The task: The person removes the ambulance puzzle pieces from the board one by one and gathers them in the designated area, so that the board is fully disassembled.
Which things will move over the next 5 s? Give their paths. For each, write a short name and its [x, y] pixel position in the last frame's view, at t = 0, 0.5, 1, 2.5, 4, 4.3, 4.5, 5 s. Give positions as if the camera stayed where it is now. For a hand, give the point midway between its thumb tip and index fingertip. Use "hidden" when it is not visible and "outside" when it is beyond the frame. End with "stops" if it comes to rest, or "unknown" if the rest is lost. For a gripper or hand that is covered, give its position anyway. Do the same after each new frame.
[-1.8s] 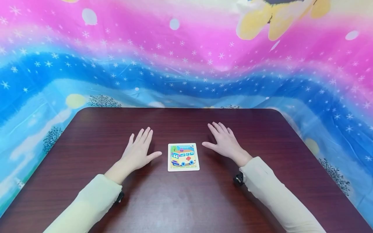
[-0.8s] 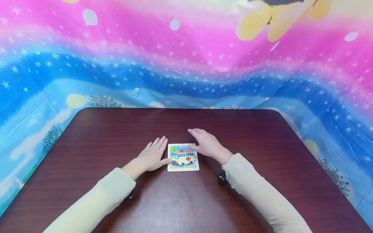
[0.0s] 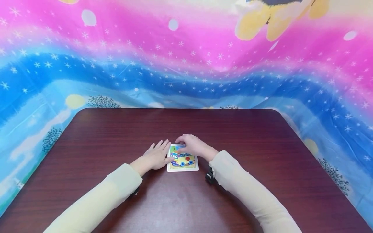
green corner puzzle piece: [174, 150] [174, 150] [174, 150] [173, 150] [174, 149] [174, 149] [175, 148] [190, 145]
right hand: [178, 148] [177, 149] [176, 150] [178, 149] [177, 148] [177, 148] [179, 147] [194, 144]

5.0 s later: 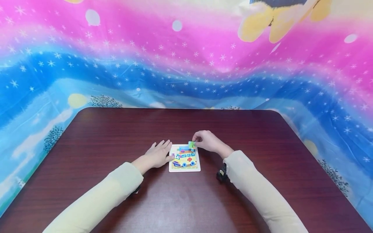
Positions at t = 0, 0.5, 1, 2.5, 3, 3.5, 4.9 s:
green corner puzzle piece: [192, 145] [205, 146] [207, 148] hidden hidden hidden hidden
right hand: [195, 144] [210, 144] [211, 147] [191, 146] [184, 150] stops

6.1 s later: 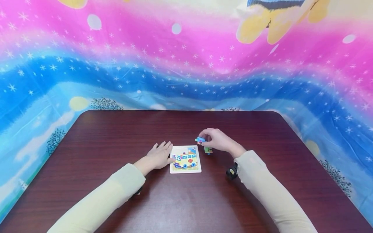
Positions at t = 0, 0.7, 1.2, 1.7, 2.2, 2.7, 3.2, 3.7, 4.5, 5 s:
blue and pink edge puzzle piece: [200, 140] [217, 143] [221, 148] stops
right hand: [202, 142] [218, 145] [223, 149] [223, 150] [223, 151] [220, 147] [207, 146] [197, 150] [192, 157] [191, 153]

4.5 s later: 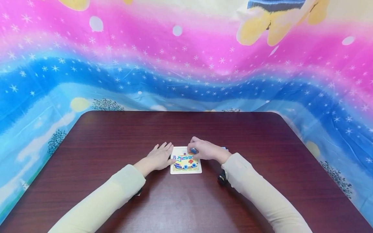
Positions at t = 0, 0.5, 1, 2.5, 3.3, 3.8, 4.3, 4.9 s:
blue and orange corner puzzle piece: [193, 151] [194, 151] [194, 151] [207, 145] [228, 146] [234, 150] stops
right hand: [192, 157] [192, 154] [192, 157] [207, 146] [230, 147] [236, 150] stops

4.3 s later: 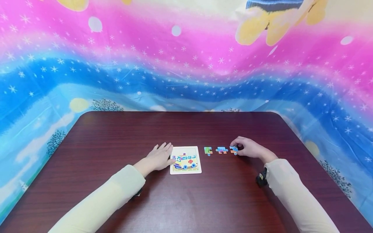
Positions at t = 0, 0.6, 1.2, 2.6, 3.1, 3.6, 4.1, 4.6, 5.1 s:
ambulance eyes puzzle piece: [177, 159] [177, 159] [177, 159] [177, 159] [177, 159] [177, 158] [178, 158] [179, 156] [195, 152]
right hand: [236, 150] [236, 150] [229, 143] [181, 160] [180, 162] [181, 159] [181, 159] [183, 156] [199, 151]

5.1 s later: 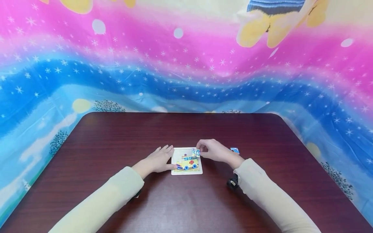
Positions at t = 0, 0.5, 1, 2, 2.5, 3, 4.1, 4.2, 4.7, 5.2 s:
ambulance eyes puzzle piece: [196, 153] [208, 157] [213, 163] stops
right hand: [200, 152] [213, 157] [218, 162] [217, 163] [216, 159] [204, 155] [187, 162] [187, 162] [189, 159] [189, 158]

